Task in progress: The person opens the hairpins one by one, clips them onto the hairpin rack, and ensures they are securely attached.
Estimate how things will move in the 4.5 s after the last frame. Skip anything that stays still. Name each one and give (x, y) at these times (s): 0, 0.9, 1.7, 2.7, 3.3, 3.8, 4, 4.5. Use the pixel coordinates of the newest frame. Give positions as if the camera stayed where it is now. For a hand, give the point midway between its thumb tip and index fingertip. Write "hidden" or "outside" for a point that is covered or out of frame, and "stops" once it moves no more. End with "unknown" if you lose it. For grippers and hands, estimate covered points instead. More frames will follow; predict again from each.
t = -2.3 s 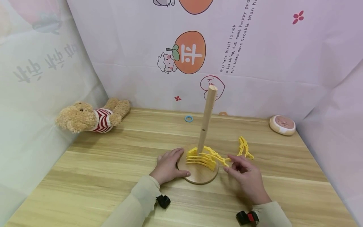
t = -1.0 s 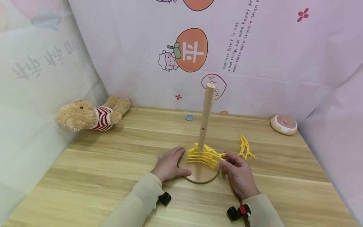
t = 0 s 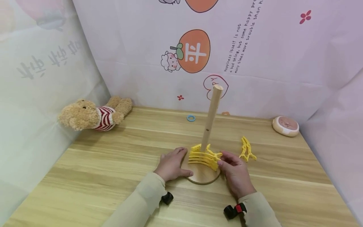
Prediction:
yellow hair clip: (250, 148) (250, 148) (250, 148) (252, 146) (257, 139) (242, 139) (238, 140) (229, 142)
right hand: (221, 156) (232, 154) (254, 152) (259, 154) (265, 146) (252, 147) (249, 148) (244, 151)

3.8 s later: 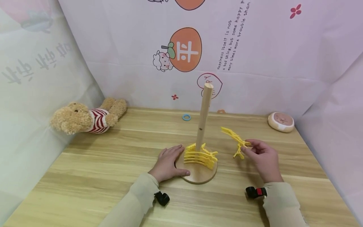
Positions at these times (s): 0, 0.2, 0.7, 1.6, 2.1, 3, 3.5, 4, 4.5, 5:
yellow hair clip: (236, 137) (232, 138) (223, 141) (213, 149) (207, 148) (203, 147) stops
right hand: (246, 145) (243, 146) (238, 149) (226, 155) (223, 154) (217, 153) (217, 150) (224, 149) (234, 148) (243, 151)

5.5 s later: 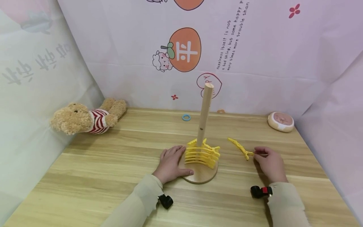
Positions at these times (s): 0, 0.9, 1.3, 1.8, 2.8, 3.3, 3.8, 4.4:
yellow hair clip: (241, 148) (241, 141) (237, 136) (222, 140) (208, 145) (205, 144) stops
right hand: (256, 152) (254, 146) (252, 144) (240, 148) (226, 151) (222, 150) stops

